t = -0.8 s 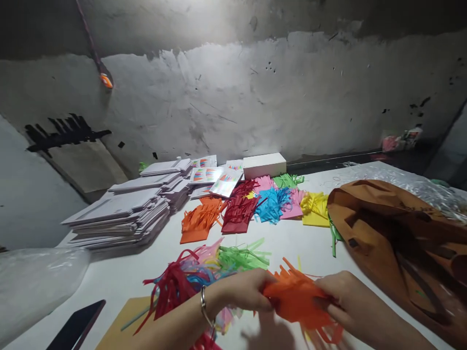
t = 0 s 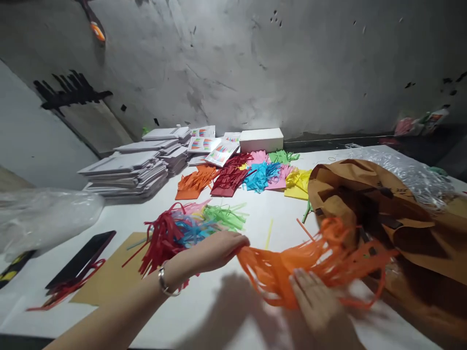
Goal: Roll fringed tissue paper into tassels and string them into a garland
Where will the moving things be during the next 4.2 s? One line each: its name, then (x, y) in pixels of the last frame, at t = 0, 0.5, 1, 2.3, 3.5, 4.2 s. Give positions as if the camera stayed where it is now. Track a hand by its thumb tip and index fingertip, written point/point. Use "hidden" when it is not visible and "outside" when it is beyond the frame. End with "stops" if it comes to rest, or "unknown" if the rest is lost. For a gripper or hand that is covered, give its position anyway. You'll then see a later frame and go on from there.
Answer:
orange fringed tissue paper sheet: (303, 270) (261, 283) (268, 284) (262, 285) (263, 287) (258, 280)
left hand: (238, 249)/(250, 250) (261, 329)/(267, 299) (252, 321)/(264, 306) (247, 273)/(243, 286) (248, 290)/(246, 290) (245, 267)/(243, 274)
right hand: (313, 300)/(291, 281) (276, 306)/(273, 282) (293, 311)/(283, 296) (274, 272)/(265, 273) (279, 282)/(270, 281) (267, 268)/(262, 276)

